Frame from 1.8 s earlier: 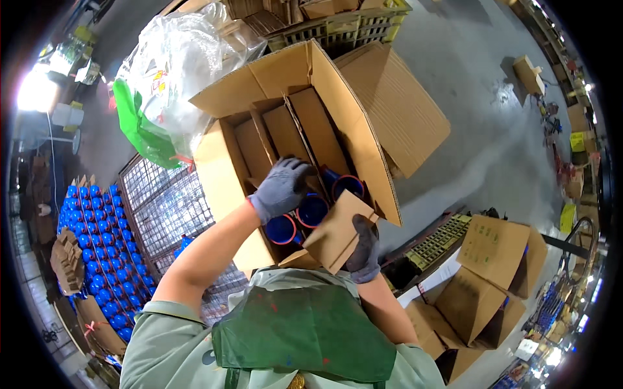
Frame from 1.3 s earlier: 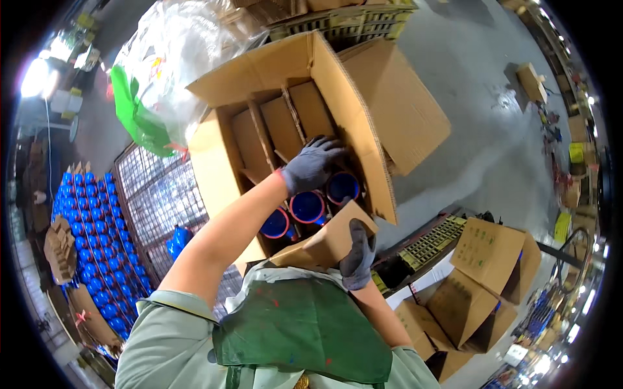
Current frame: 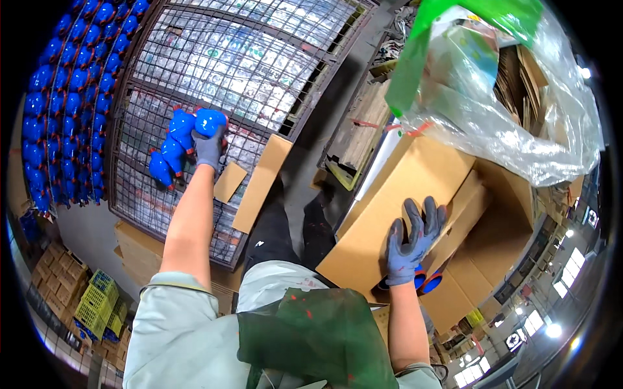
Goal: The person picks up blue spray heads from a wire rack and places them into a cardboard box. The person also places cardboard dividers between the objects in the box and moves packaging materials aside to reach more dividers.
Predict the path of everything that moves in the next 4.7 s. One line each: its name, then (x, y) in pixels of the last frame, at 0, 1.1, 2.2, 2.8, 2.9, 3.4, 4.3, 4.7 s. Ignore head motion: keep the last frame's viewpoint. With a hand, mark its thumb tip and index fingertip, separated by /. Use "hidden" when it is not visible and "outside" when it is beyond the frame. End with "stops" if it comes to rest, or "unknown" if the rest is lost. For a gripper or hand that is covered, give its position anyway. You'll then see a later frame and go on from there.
blue spray head with red rim: (209, 122) hidden hidden (430, 239) stops
blue spray head with red rim: (182, 126) (186, 124) (447, 248) stops
blue spray head with red rim: (172, 153) (172, 153) (178, 141) (283, 193) (380, 253) (464, 253) hidden hidden
small cardboard divider: (230, 182) (230, 182) (230, 182) (230, 182) (230, 182) (230, 182) (244, 153) (464, 168)
left hand: (220, 124)/(209, 125) (201, 135)/(182, 139) (200, 153)/(177, 142) (260, 186)/(289, 166) (375, 269)/(376, 210) (423, 286)/(439, 274) (251, 154)/(243, 143) (452, 220)/(455, 212)
right hand: (401, 226)/(412, 207) (405, 225)/(441, 212) (413, 245)/(438, 226) (377, 255)/(417, 223) (405, 276)/(442, 238) (455, 252)/(465, 244) (460, 242)/(464, 236) (459, 231)/(457, 233)

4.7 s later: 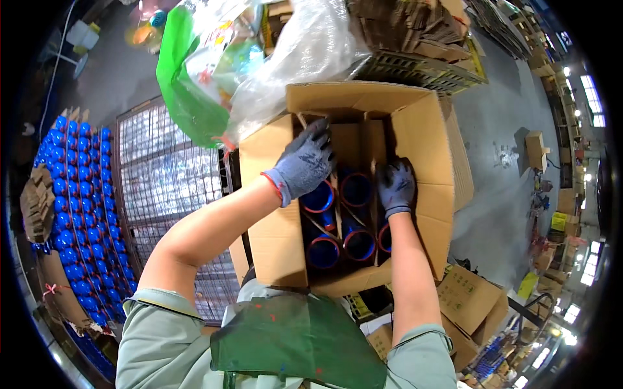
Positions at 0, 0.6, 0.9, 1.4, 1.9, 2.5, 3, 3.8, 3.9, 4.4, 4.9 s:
small cardboard divider: (306, 124) (322, 175) (322, 175) (322, 175) (322, 175) hidden hidden hidden hidden hidden hidden
stack of cardboard dividers: hidden hidden hidden hidden (279, 18) (308, 185) (363, 253) (375, 248) (368, 239) (352, 248) (352, 248)
clear and green plastic bag: (258, 68) (250, 40) (258, 47) stops
left hand: (320, 168)/(324, 160) (242, 39)/(248, 31) (288, 30)/(265, 12) (292, 30)/(290, 21) (290, 30)/(283, 25) (267, 218)/(263, 197) (348, 162)/(356, 154) (382, 166)/(394, 160) (372, 175)/(387, 161) (198, 270)/(194, 268) (184, 260)/(190, 259)
right hand: (377, 166)/(385, 169) (371, 173)/(379, 167) (373, 176)/(381, 169) (380, 179)/(386, 173) (378, 175)/(386, 171) (350, 213)/(343, 174) (371, 249)/(362, 235) (356, 260)/(391, 225) (350, 255)/(384, 219) (276, 226)/(273, 196) (287, 221)/(275, 196)

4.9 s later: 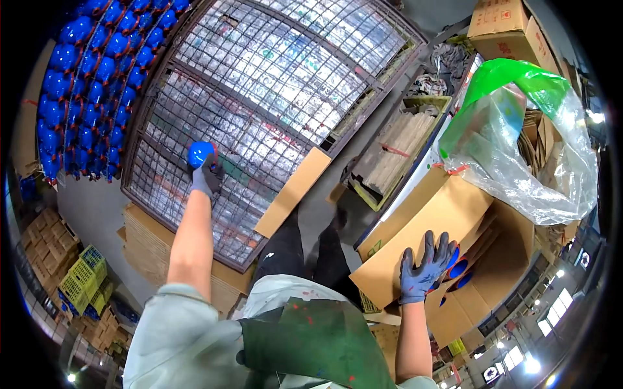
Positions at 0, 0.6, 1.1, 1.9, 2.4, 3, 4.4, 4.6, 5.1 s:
blue spray head with red rim: (201, 155) (497, 299) (477, 235) hidden hidden hidden (484, 235) stops
blue spray head with red rim: hidden hidden hidden (55, 156) (58, 176) (226, 181) (499, 264) (512, 295) (512, 295)
blue spray head with red rim: hidden hidden hidden (59, 131) (59, 131) (56, 134) (423, 281) (477, 277) (492, 238)
left hand: (210, 154)/(215, 155) (440, 285)/(457, 267) (416, 272)/(439, 258) (66, 151)/(62, 160) (69, 182)/(72, 183) (56, 143)/(45, 153) (429, 331)/(426, 315) (471, 315)/(477, 289) (458, 266)/(472, 260)
right hand: (411, 253)/(432, 234) (497, 293)/(501, 268) (475, 217)/(483, 209) (461, 234)/(478, 228) (280, 182)/(277, 155) (255, 155)/(232, 165) (486, 262)/(499, 242) (499, 301)/(504, 276) (485, 253)/(504, 241)

